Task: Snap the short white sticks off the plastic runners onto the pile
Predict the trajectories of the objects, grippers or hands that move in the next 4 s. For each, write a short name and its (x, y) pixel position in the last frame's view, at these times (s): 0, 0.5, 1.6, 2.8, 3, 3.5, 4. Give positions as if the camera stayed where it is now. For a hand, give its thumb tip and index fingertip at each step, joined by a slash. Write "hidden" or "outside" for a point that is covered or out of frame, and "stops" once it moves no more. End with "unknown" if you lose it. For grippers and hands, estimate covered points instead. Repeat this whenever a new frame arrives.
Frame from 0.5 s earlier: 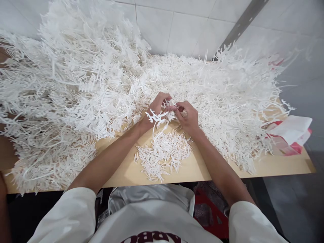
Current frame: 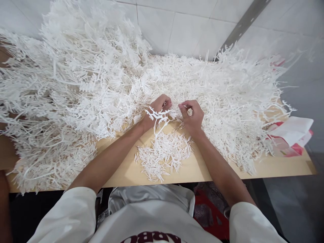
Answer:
white branched plastic runner: (161, 117) (150, 118) (164, 120) stops
left hand: (172, 104)/(169, 106) (163, 100)/(165, 108) (180, 114)/(174, 110) (176, 111)/(176, 106) (175, 108)/(174, 108) (174, 110)/(173, 111) (171, 107)/(171, 108)
right hand: (180, 106)/(181, 106) (180, 107)/(177, 104) (177, 107)/(178, 107) (180, 107)/(178, 107) (178, 107)/(177, 104) (177, 109)/(177, 111) (183, 106)/(179, 103)

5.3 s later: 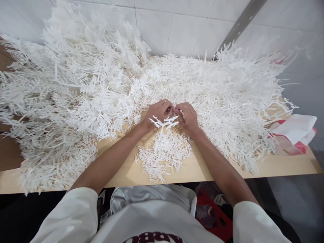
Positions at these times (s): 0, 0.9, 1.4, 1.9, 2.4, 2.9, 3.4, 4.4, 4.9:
white branched plastic runner: (165, 123) (170, 123) (172, 125) (171, 123) (170, 121) (168, 121) (169, 122) (185, 130) (182, 128)
left hand: (172, 108)/(170, 111) (177, 108)/(177, 106) (176, 108)/(175, 111) unknown
right hand: (176, 111)/(174, 111) (179, 107)/(177, 106) (181, 105)/(179, 108) (181, 108)/(180, 108) (178, 106)/(176, 107) (179, 107)/(177, 102) (175, 110)/(174, 110) (174, 107)/(175, 104) (175, 108)/(173, 110)

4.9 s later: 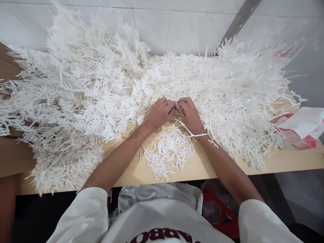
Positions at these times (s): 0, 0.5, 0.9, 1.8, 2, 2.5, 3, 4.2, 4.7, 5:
white branched plastic runner: (185, 127) (178, 131) (180, 131) (178, 130) (178, 129) (181, 130) (180, 130) (174, 132) (180, 131) (177, 132)
left hand: (174, 106)/(174, 107) (172, 102)/(169, 100) (175, 110)/(178, 102) (169, 101)/(175, 102) (168, 101)/(174, 103) (177, 108)/(176, 105) (175, 104)/(174, 102) (170, 100)/(168, 101) (175, 107)/(176, 105) (173, 105)/(170, 108)
right hand: (177, 107)/(175, 109) (183, 105)/(185, 110) (177, 105)/(177, 108) (172, 110)/(174, 107) (178, 106)/(176, 106) (180, 106)/(182, 99) (176, 107)/(176, 105) (178, 116)/(179, 121) (175, 110)/(176, 110) (179, 115)/(182, 122)

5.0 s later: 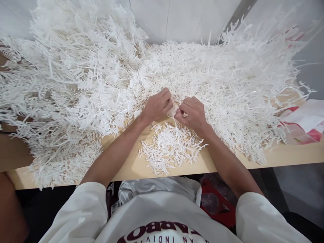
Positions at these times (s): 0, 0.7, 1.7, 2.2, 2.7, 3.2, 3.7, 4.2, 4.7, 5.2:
white branched plastic runner: (177, 127) (176, 126) (180, 117) (179, 115) (181, 122) (180, 124) (180, 125) (178, 126) (179, 125) (181, 130)
left hand: (172, 98)/(169, 101) (174, 100)/(173, 99) (173, 99)/(168, 101) (178, 100)/(180, 88) (178, 100)/(178, 97) (181, 100)/(179, 95) (182, 101)/(179, 103) (181, 102)/(179, 102) (181, 103)/(178, 103) (185, 111)/(181, 111)
right hand: (179, 108)/(182, 116) (175, 104)/(174, 103) (193, 91)/(200, 84) (180, 99)/(183, 93) (184, 98)/(182, 95) (184, 97)/(186, 92) (184, 96)/(184, 96) (195, 90)/(192, 86) (181, 99)/(180, 99) (208, 85)/(198, 88)

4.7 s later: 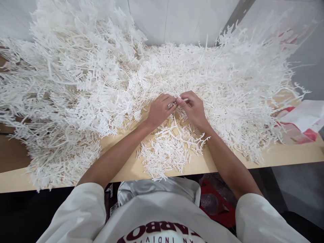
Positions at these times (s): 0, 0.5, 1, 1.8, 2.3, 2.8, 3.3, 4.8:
left hand: (179, 103)/(176, 103) (183, 111)/(179, 112) (180, 103)/(177, 102) (175, 97)/(173, 102) (178, 99)/(174, 96) (178, 100)/(175, 102) (173, 94)/(171, 94) (177, 97)/(175, 96)
right hand: (179, 99)/(179, 99) (206, 86)/(196, 89) (180, 98)/(179, 98) (194, 89)/(187, 88) (180, 95)/(179, 96) (183, 93)/(184, 97) (182, 94)/(183, 96) (177, 96)/(179, 98)

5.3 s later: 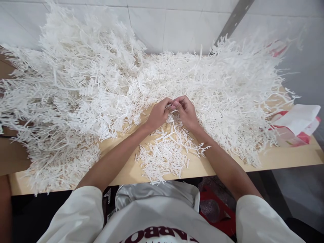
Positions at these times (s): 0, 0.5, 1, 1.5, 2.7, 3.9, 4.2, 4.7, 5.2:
left hand: (175, 105)/(173, 107) (175, 103)/(171, 103) (174, 104)/(171, 102) (174, 103)/(170, 96) (172, 102)/(167, 97) (172, 103)/(168, 97) (172, 103)/(168, 96) (172, 102)/(168, 95) (164, 97)/(162, 94)
right hand: (175, 102)/(175, 104) (181, 97)/(180, 98) (176, 101)/(175, 102) (178, 99)/(176, 95) (179, 98)/(175, 98) (174, 104)/(171, 101) (174, 103)/(172, 102) (174, 106)/(173, 107) (166, 118)/(166, 118)

